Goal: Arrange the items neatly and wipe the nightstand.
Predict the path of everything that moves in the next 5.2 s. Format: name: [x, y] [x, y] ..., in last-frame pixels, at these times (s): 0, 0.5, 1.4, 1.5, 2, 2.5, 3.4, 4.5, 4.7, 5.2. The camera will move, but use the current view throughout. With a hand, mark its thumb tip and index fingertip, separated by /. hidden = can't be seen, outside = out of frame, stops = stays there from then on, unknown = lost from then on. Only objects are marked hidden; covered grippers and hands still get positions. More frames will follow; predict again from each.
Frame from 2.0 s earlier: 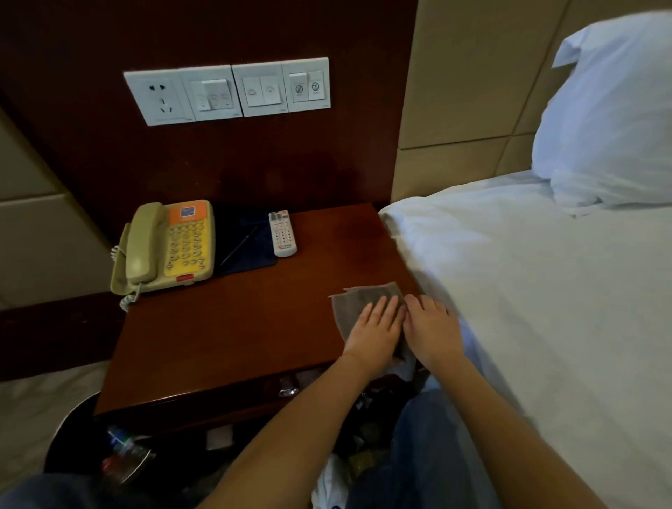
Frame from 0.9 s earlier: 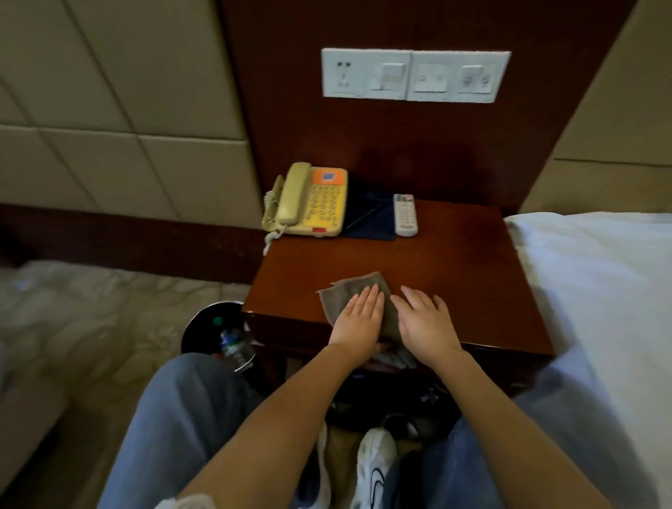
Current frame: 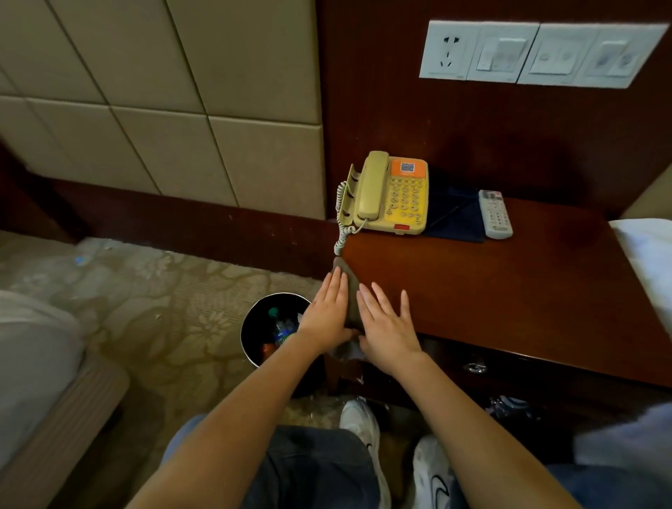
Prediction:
gray cleaning cloth: [343, 299] [354, 321] [339, 353] [342, 355] [336, 360] [337, 355] [438, 388] [606, 428] [628, 429] [630, 362]
left hand: [356, 328]/[342, 270] [360, 291]/[335, 264] [333, 333]/[332, 332] [337, 337]/[335, 332] [336, 343]/[333, 323] [337, 345]/[316, 333] [438, 393]/[437, 362] [597, 434]/[608, 406] [615, 436]/[625, 418] [648, 312]/[611, 276]
right hand: [357, 329]/[356, 284] [417, 335]/[411, 299] [388, 332]/[381, 302] [390, 331]/[383, 303] [402, 333]/[393, 305] [418, 337]/[410, 310] [543, 363]/[538, 333] [670, 389]/[665, 360] outside outside

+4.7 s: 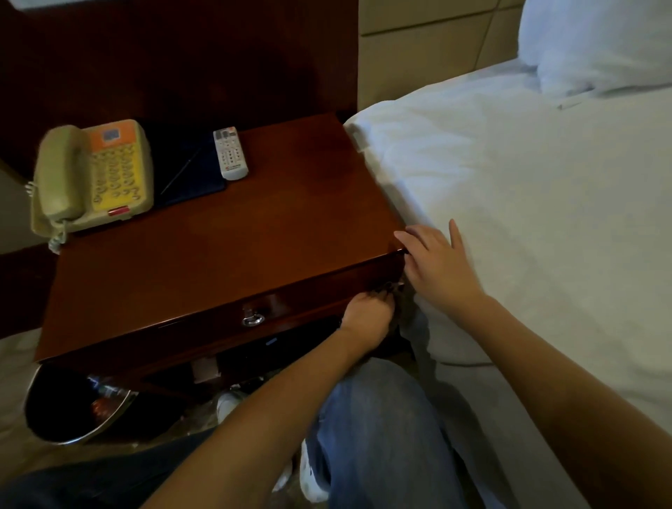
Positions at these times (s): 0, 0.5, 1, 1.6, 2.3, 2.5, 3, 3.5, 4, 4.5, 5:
gray cleaning cloth: [395, 296] [356, 247] [360, 223] [381, 220] [351, 219] [333, 190] [315, 136] [313, 153] [311, 247] [126, 300] [178, 254]
left hand: [387, 308]/[393, 288] [345, 197]/[316, 176] [353, 222]/[349, 194] [384, 221]/[385, 197] [330, 232]/[334, 196] [318, 189]/[316, 167] [301, 140]/[297, 114] [303, 156]/[297, 133] [293, 254]/[284, 222] [104, 317]/[88, 287] [182, 256]/[166, 226]
right hand: [407, 255]/[398, 232] [416, 230]/[414, 212] [358, 233]/[361, 205] [388, 233]/[390, 209] [340, 217]/[350, 195] [324, 188]/[330, 168] [309, 132]/[311, 118] [309, 151]/[311, 135] [297, 250]/[300, 220] [106, 310]/[107, 278] [157, 233]/[150, 212]

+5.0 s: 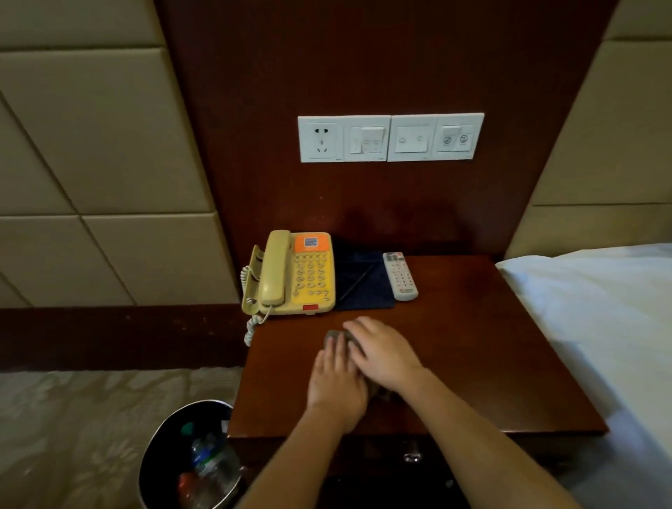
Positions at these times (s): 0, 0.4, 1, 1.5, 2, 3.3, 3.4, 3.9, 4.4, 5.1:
gray cleaning cloth: [357, 362] [417, 350] [430, 335] [434, 331] [434, 332] [484, 382] [482, 374] [470, 288] [466, 271] [395, 356]
white remote control: [400, 276] [399, 275] [467, 274] [491, 271] [466, 271] [400, 275] stops
left hand: [361, 366]/[350, 332] [421, 349]/[411, 317] [431, 342]/[419, 308] [433, 338]/[422, 305] [435, 337]/[423, 305] [486, 374]/[471, 339] [480, 379]/[469, 344] [471, 289]/[464, 268] [462, 272]/[456, 254] [389, 363]/[382, 330]
right hand: [349, 340]/[343, 318] [393, 303]/[409, 267] [464, 291]/[485, 272] [491, 292]/[508, 270] [469, 291]/[483, 270] [516, 355]/[511, 331] [483, 377]/[477, 349] [475, 285]/[468, 272] [467, 271]/[463, 258] [393, 357]/[388, 335]

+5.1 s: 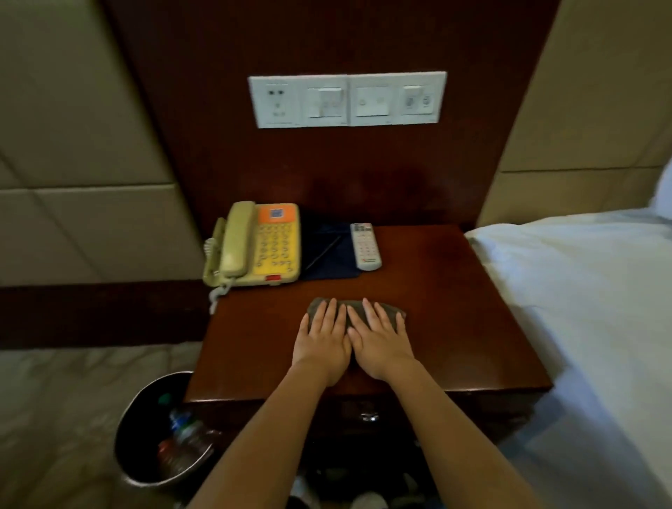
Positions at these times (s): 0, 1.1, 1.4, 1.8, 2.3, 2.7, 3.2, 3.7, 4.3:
gray cleaning cloth: [353, 323] [313, 372] [436, 359] [503, 347] [419, 322] [309, 338] [305, 353] [351, 304] [356, 356]
left hand: [347, 330]/[341, 299] [315, 377]/[305, 340] [433, 363]/[423, 328] [509, 352]/[500, 320] [413, 329]/[410, 301] [299, 328]/[300, 311] [300, 330]/[295, 318] [304, 306]/[297, 301] [304, 359]/[299, 348]
right hand: [350, 324]/[348, 303] [310, 380]/[310, 350] [452, 373]/[429, 333] [510, 358]/[508, 329] [417, 332]/[417, 305] [317, 327]/[317, 311] [356, 308]/[359, 310] [431, 231]/[425, 221] [424, 343]/[431, 341]

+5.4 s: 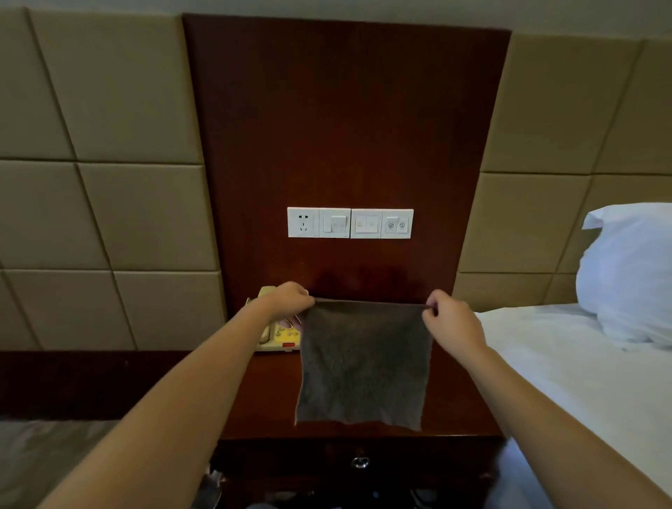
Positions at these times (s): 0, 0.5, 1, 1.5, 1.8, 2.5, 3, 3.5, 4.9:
gray cleaning cloth: [364, 362] [365, 387] [367, 398] [364, 399] [365, 402] [366, 405] [368, 337] [366, 351] [330, 334]
left hand: [309, 300]/[310, 312] [314, 346]/[317, 349] [325, 376]/[322, 381] [307, 403]/[312, 397] [317, 399]/[313, 395] [322, 383]/[322, 379] [316, 308]/[311, 321] [356, 285]/[352, 301] [319, 295]/[327, 295]
right hand: [427, 307]/[427, 311] [409, 343]/[406, 343] [421, 386]/[418, 386] [420, 412]/[417, 414] [422, 414]/[426, 420] [414, 377]/[413, 381] [437, 324]/[434, 327] [397, 297]/[392, 295] [346, 303]/[344, 312]

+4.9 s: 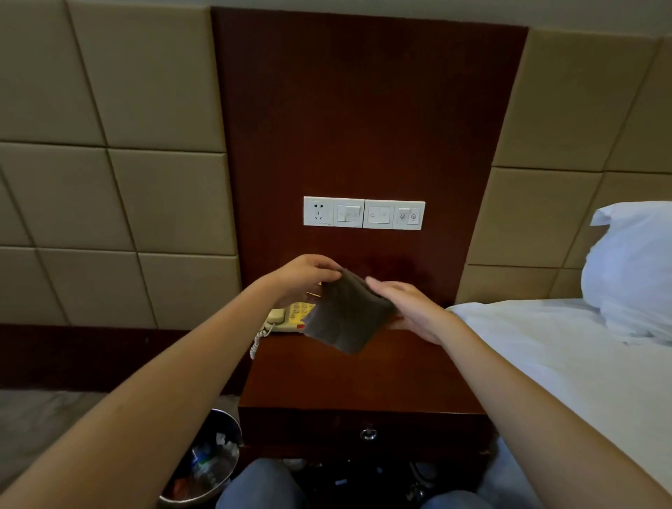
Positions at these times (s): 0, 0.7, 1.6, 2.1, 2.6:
gray cleaning cloth: [348, 312] [264, 373] [273, 381] stops
left hand: [338, 276]/[346, 277] [251, 339]/[253, 345] [251, 343]/[251, 346] [274, 370]/[272, 349] [270, 368]/[255, 349]
right hand: [363, 284]/[360, 293] [292, 348]/[293, 353] [299, 353]/[303, 342] [274, 379]/[277, 356] [280, 381]/[292, 356]

